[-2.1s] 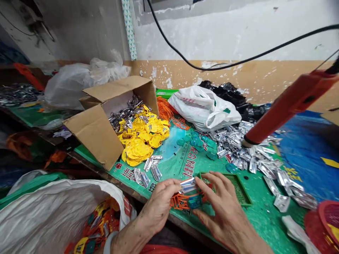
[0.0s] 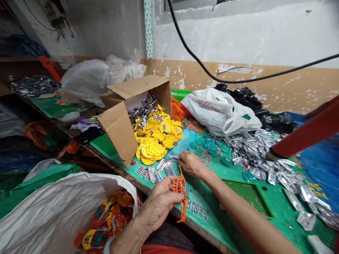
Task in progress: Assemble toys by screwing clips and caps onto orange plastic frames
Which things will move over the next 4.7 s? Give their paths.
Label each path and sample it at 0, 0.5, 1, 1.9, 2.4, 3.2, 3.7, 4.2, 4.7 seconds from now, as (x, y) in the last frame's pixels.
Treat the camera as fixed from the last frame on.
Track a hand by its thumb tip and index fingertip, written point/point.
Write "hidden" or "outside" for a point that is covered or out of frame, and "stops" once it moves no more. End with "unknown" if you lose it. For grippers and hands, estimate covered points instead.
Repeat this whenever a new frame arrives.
orange plastic toy frame: (182, 193) (187, 182) (202, 194) (182, 183) (221, 210) (212, 204) (227, 219) (226, 197) (238, 207)
silver clip: (173, 158) (205, 179) (213, 190) (192, 169) stops
silver clip: hidden hidden hidden hidden hidden (297, 196) (234, 226) (236, 226) (239, 230)
left hand: (184, 192)/(184, 173) (191, 179)/(194, 175) (211, 184)/(215, 186) (182, 171)/(182, 165) (229, 210)/(227, 198) (218, 198)/(220, 195) (239, 225)/(243, 213) (230, 229)/(247, 222) (228, 229)/(254, 228)
right hand: (176, 163)/(177, 160) (208, 184)/(213, 197) (215, 193)/(221, 203) (202, 178)/(197, 165) (257, 168)/(257, 163) (291, 190)/(280, 182) (238, 220)/(229, 204) (243, 230)/(242, 230) (250, 239)/(255, 235)

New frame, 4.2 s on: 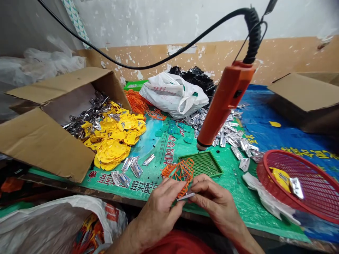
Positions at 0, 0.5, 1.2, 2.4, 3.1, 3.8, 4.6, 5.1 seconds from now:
orange plastic toy frame: (179, 174) (185, 180) (187, 184) (189, 186) (188, 188) (190, 192) (182, 199) (177, 201)
silver clip: (186, 196) (189, 198) (193, 200) (189, 201) (187, 205) (193, 209) (187, 207) (179, 196)
left hand: (183, 200)/(195, 188) (180, 202)/(197, 192) (182, 207)/(196, 198) (178, 199)/(183, 204) (174, 204)/(183, 199) (179, 213)/(191, 206) (187, 214)/(195, 220) (181, 202)/(190, 197)
right hand: (191, 196)/(190, 197) (197, 202)/(193, 198) (198, 206)/(193, 200) (200, 202)/(194, 197) (200, 207)/(194, 201) (196, 208)/(197, 207) (187, 209)/(186, 215) (211, 176)/(213, 166)

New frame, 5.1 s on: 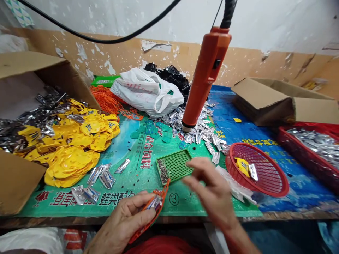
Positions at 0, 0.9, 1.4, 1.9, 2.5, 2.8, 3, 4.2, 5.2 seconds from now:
orange plastic toy frame: (153, 210) (148, 183) (150, 183) (152, 184) (150, 184) (150, 187) (147, 192) (150, 189) (150, 188)
red electric screwdriver: (206, 78) (239, 114) (240, 134) (239, 137) (241, 135) (242, 133) (233, 136) (208, 143) (208, 146)
silver clip: (154, 204) (147, 185) (150, 185) (152, 185) (150, 185) (151, 187) (149, 185) (153, 186) (152, 184)
left hand: (157, 210)/(166, 202) (149, 186)/(153, 183) unknown
right hand: (185, 177)/(187, 166) (188, 131)/(194, 128) (192, 146)/(196, 144) (193, 147)/(197, 142) unknown

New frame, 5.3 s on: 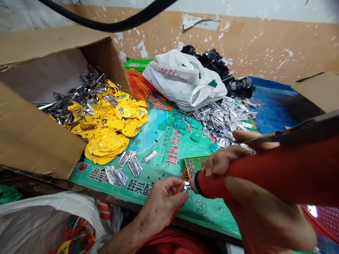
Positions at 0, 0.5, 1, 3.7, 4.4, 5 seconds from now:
red electric screwdriver: (281, 169) (288, 167) (292, 177) outside (276, 181) (278, 189)
left hand: (190, 195)/(189, 192) (192, 194)/(189, 191) (190, 191)/(189, 191) (181, 187)/(183, 185) (188, 182)/(191, 191) (190, 183)/(193, 188)
right hand: (225, 172)/(244, 144) (237, 154)/(227, 153) (270, 179)/(283, 131) (271, 159)/(289, 142) (258, 194)/(270, 139) (248, 196)/(250, 155)

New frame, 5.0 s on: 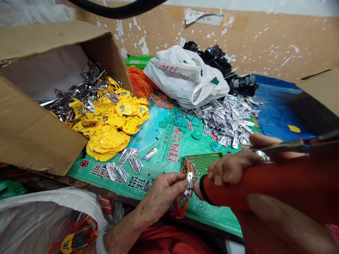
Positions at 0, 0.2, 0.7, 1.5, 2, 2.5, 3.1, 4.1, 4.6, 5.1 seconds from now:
orange plastic toy frame: (185, 188) (185, 188) (186, 187) (187, 186) (185, 184) (185, 187) (186, 191) (187, 196) (187, 205) (160, 205)
silver clip: (189, 184) (189, 183) (189, 183) (190, 181) (189, 181) (186, 179) (187, 186) (173, 188) (175, 195) (145, 211)
left hand: (190, 180)/(194, 185) (191, 180)/(193, 187) (193, 179)/(194, 187) (191, 177)/(193, 183) (190, 177)/(191, 183) (185, 174)/(189, 181) (188, 180)/(192, 185) (180, 177)/(189, 177) (180, 185)/(182, 192) (157, 181)/(161, 180)
right hand: (249, 192)/(252, 152) (254, 176)/(237, 182) (236, 187)/(236, 184) (231, 190)/(253, 152) unknown

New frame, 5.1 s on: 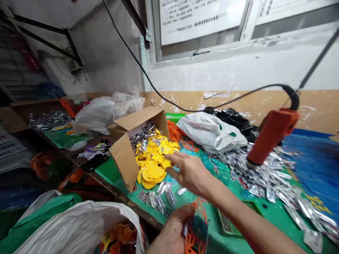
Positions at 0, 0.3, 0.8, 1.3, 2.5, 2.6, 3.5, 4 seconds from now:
orange plastic toy frame: (197, 227) (189, 223) (184, 220) (177, 210) (210, 211) (211, 211) (211, 200) (213, 201)
silver clip: (186, 229) (180, 230) (177, 226) (168, 213) hidden hidden hidden hidden
yellow plastic cap: hidden hidden hidden (170, 168) (208, 193) (210, 193) (241, 215) (245, 218)
left hand: (194, 204)/(196, 207) (186, 213)/(183, 209) (184, 208)/(184, 201) (174, 194)/(176, 190) (211, 200)/(212, 184) (215, 202)/(216, 185) (225, 221)/(237, 207) (233, 230)/(244, 213)
right hand: (183, 161)/(180, 159) (171, 160)/(173, 156) (170, 163)/(173, 160) (171, 166)/(174, 162) (209, 191)/(205, 182) (208, 198)/(203, 185) (246, 234)/(237, 197) (249, 240)/(241, 202)

